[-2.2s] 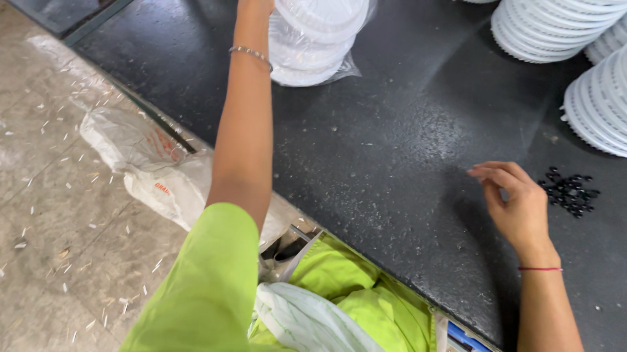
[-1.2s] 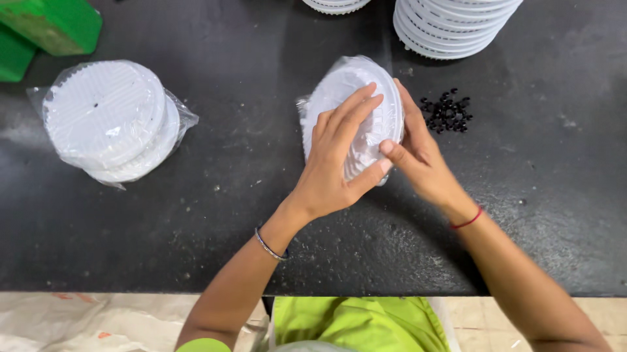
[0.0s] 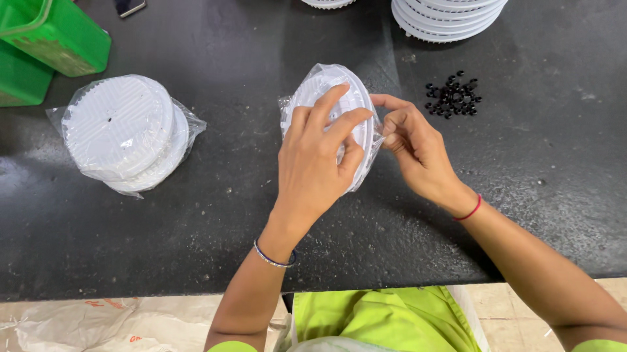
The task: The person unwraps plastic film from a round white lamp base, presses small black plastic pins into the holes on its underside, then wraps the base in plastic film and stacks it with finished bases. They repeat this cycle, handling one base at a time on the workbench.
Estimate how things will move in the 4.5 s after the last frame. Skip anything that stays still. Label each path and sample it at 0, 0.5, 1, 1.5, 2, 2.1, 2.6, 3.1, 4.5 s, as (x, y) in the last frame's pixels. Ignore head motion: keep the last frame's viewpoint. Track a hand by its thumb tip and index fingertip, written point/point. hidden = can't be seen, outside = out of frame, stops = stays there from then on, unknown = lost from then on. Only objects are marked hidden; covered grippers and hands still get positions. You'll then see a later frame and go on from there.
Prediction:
round white ribbed lamp base: (328, 125) (331, 128) (325, 129) (329, 125) (325, 133) (322, 132) (316, 139) (313, 135) (318, 145)
clear plastic film bag: (330, 127) (331, 130) (324, 132) (326, 127) (322, 135) (319, 134) (313, 140) (310, 140) (327, 142)
left hand: (349, 139)/(366, 112) (362, 131)/(355, 110) (354, 135)/(350, 127) (361, 148)/(362, 128) (358, 142)/(358, 128) (357, 141)/(358, 129) (351, 132)/(345, 120) (307, 105)/(299, 100) (382, 152)/(361, 111)
right hand: (389, 134)/(389, 131) (386, 133)/(390, 130) (383, 140)/(387, 137) (391, 136)/(391, 133) (387, 142)/(386, 136) (385, 142)/(387, 137) (382, 142)/(381, 137) (369, 162)/(361, 144) (388, 137)/(396, 100)

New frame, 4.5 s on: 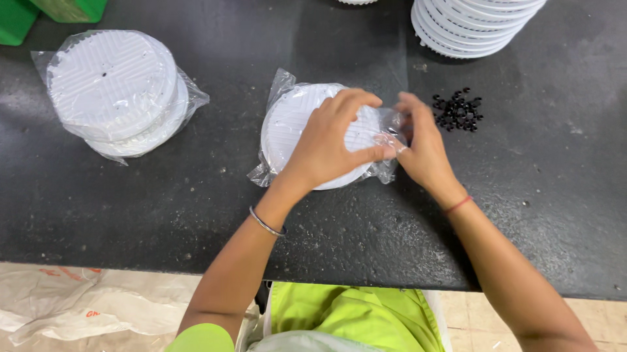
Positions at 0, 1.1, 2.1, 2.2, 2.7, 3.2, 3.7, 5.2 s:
round white ribbed lamp base: (320, 135) (329, 132) (329, 132) (329, 132) (331, 136) (342, 153) (345, 125) (357, 110)
clear plastic film bag: (331, 133) (341, 127) (340, 133) (340, 133) (348, 137) (355, 151) (301, 125) (262, 122)
left hand: (385, 149)/(371, 106) (355, 109)/(345, 108) (330, 86)/(326, 76) (301, 77)/(293, 66) (293, 91)/(295, 106) (295, 95)/(291, 106) (219, 62)/(236, 73) (254, 85)/(242, 81)
right hand: (389, 137)/(402, 102) (400, 110)/(401, 114) (420, 119)/(415, 143) (414, 158)/(398, 170) (387, 138)/(382, 129) (399, 137)/(396, 136) (406, 124)/(404, 127) (420, 119)/(411, 123)

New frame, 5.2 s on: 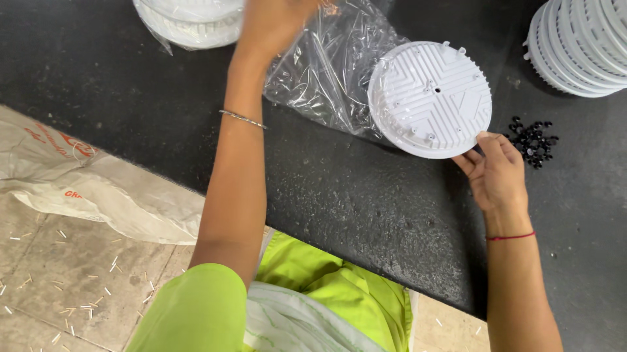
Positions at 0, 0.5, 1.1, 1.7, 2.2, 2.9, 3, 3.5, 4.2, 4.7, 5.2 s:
round white ribbed lamp base: (431, 98) (446, 90) (405, 104) (408, 110) stops
clear plastic film bag: (328, 68) (335, 102) (306, 24) (312, 43) (311, 52) (307, 61) (307, 61) (315, 58) stops
small black plastic pin: hidden hidden (484, 126) (484, 126) (484, 130) (484, 143) (484, 142) (491, 118) (408, 104) (407, 105) (423, 116)
left hand: (339, 24)/(324, 13) (349, 98)/(357, 63) (308, 13)/(298, 0) (328, 33)/(320, 23) (347, 49)/(332, 39) (350, 55)/(336, 31) (350, 56)/(336, 32) (358, 57)/(341, 33) (364, 58)/(349, 35) (362, 59)/(344, 32) (359, 49)/(342, 37)
right hand: (485, 134)/(474, 134) (487, 135)/(477, 131) (455, 138)/(447, 143) (495, 133)/(494, 118) (484, 136)/(484, 126) (489, 146)/(493, 135) (486, 147)/(493, 135) (494, 125)/(500, 113) (426, 107)/(422, 93) (432, 108)/(423, 98) (453, 116)/(424, 108)

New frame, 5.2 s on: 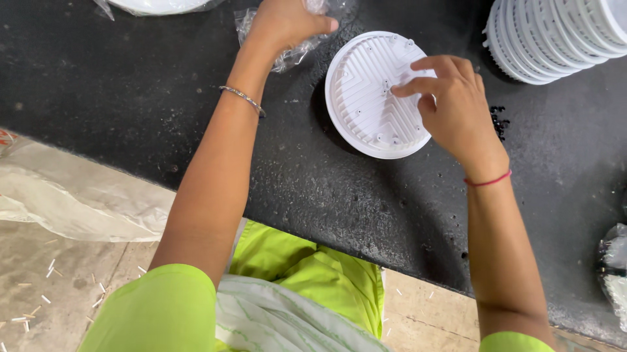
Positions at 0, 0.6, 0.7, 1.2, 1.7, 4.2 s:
round white ribbed lamp base: (382, 94) (401, 114) (408, 130) (549, 19) outside hidden
clear plastic film bag: (289, 34) (318, 64) (327, 59) (288, 21) (286, 12) hidden
small black plastic pin: (403, 99) (410, 108) (416, 126) outside hidden hidden
left hand: (331, 27)/(312, 14) (329, 81)/(357, 68) (335, 71)/(360, 61) (312, 20)/(321, 9) (319, 6)/outside (145, 208)/(146, 208)
right hand: (425, 101)/(398, 93) (463, 145)/(451, 128) (464, 153)/(446, 142) (585, 55)/(593, 52) outside unknown

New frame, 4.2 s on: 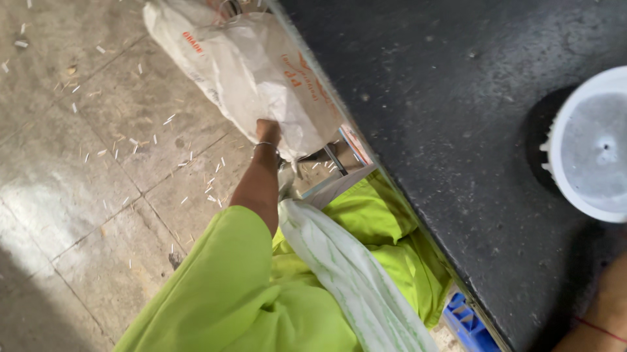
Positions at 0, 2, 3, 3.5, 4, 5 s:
round white ribbed lamp base: (602, 147) (602, 147) (625, 143) outside (584, 167) (561, 153)
left hand: (269, 118)/(269, 119) outside outside outside outside/(586, 101) outside/(588, 82)

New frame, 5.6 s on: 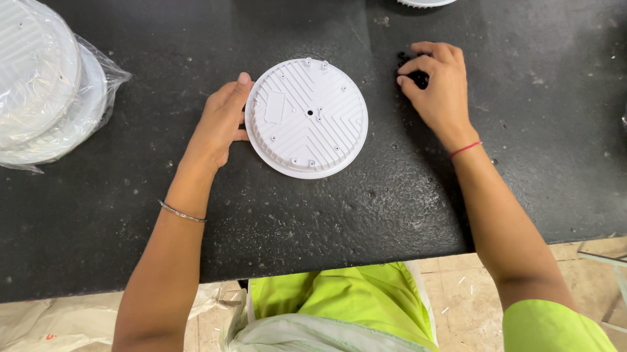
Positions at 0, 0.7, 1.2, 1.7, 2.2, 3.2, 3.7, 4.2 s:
round white ribbed lamp base: (307, 118) (307, 118) (324, 123) stops
small black plastic pin: (398, 77) (398, 86) (394, 71) (330, 116) (329, 118) (330, 119) (330, 119) hidden
left hand: (243, 75)/(258, 88) (242, 75)/(260, 88) (265, 86)/(277, 99) (273, 84)/(282, 97) (277, 84)/(284, 97) (275, 85)/(283, 98) stops
right hand: (403, 81)/(403, 73) (407, 91)/(407, 77) (402, 81)/(400, 71) (341, 117)/(336, 110) (340, 119)/(335, 112) (336, 125)/(330, 113) (353, 127)/(336, 115) (354, 136)/(330, 123)

